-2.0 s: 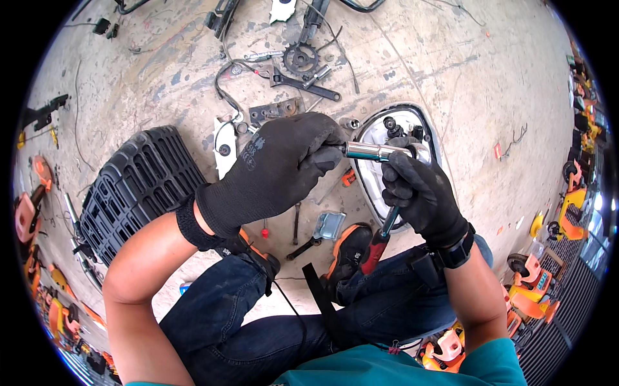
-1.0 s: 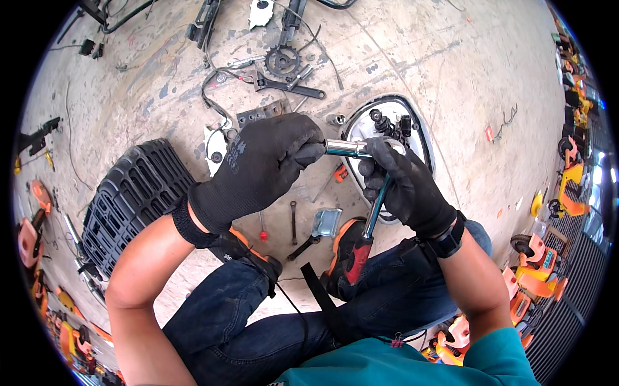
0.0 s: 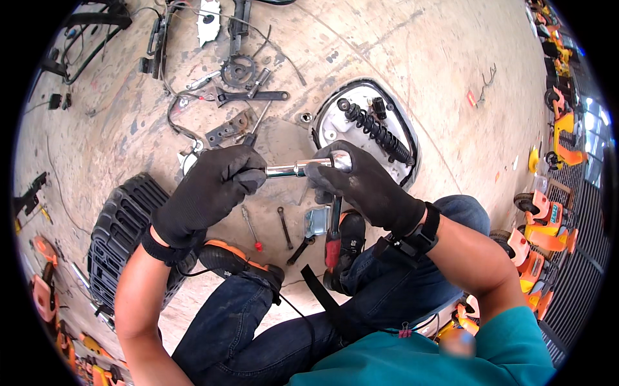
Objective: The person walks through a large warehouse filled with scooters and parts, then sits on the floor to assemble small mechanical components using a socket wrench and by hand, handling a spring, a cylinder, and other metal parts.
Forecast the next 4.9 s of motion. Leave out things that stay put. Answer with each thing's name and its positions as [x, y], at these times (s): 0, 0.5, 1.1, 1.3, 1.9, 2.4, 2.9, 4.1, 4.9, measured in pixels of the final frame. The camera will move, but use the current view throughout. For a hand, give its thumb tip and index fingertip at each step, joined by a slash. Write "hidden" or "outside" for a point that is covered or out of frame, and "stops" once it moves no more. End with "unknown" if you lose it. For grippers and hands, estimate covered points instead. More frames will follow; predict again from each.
ratchet wrench with red grip: [337, 207] [340, 198] [378, 153] [389, 142] [391, 144] [393, 143] [418, 128] [441, 150] [364, 221]
chrome deep socket: [281, 171] [283, 178] [364, 70] [399, 65] hidden hidden hidden [391, 119] [315, 231]
chrome deep socket: [306, 118] [306, 118] [306, 118] [306, 118] [306, 118] [306, 118] [306, 118] hidden [257, 111]
left hand: [258, 180]/[258, 175] [264, 190]/[267, 181] [220, 133]/[226, 132] [205, 134]/[207, 135] [199, 147]/[199, 145] [200, 148]/[196, 144] [195, 143]/[193, 134] [304, 124]/[311, 101] [246, 106]/[253, 103]
right hand: [317, 172]/[312, 170] [320, 183]/[323, 172] [390, 119]/[383, 91] [433, 89]/[411, 75] [429, 82]/[416, 75] [427, 82]/[416, 76] [464, 71]/[450, 65] [421, 143]/[427, 125] [342, 245]/[341, 214]

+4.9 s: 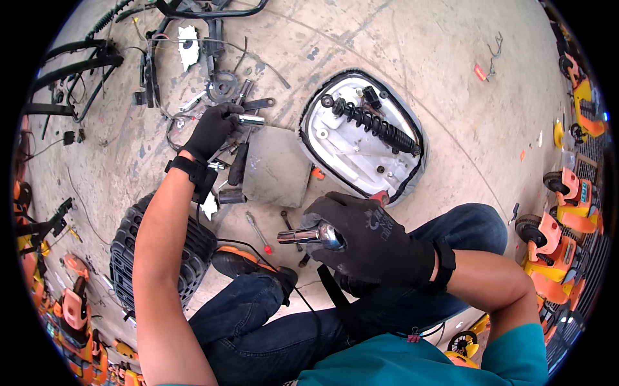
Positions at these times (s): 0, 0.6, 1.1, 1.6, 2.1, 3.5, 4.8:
ratchet wrench with red grip: [343, 224] [339, 232] [332, 229] [326, 227] [322, 222] [321, 222] [325, 202]
chrome deep socket: [250, 120] [251, 120] [239, 127] [234, 120] [243, 117] hidden [206, 128]
left hand: [238, 117]/[245, 113] [234, 116]/[240, 121] [231, 130]/[228, 125] [241, 124]/[240, 118] [235, 118]/[232, 122] [207, 122]/[203, 127] [296, 160]/[294, 146]
right hand: [319, 250]/[316, 218] [319, 256]/[312, 223] [312, 251]/[308, 224] [312, 248]/[304, 220] [310, 244]/[303, 215] [309, 244]/[302, 216] [308, 147]/[313, 139]

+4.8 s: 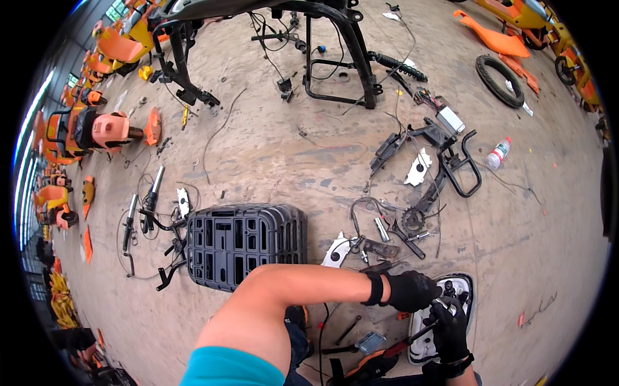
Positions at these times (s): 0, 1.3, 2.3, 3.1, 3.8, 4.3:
ratchet wrench with red grip: [418, 335] [417, 329] [395, 281] [372, 294] [354, 312] [348, 308]
black socket: [463, 298] [463, 298] [463, 298] [463, 298] [463, 278] [463, 262]
left hand: [421, 304]/[427, 297] [412, 298]/[417, 287] [374, 264]/[369, 266] [350, 265]/[364, 259] [348, 271]/[352, 272] [346, 275]/[345, 277]
right hand: [439, 305]/[440, 302] [423, 297]/[429, 293] [392, 304]/[395, 302] [373, 322]/[381, 311] [461, 290]/[468, 287] [479, 258]/[470, 255]

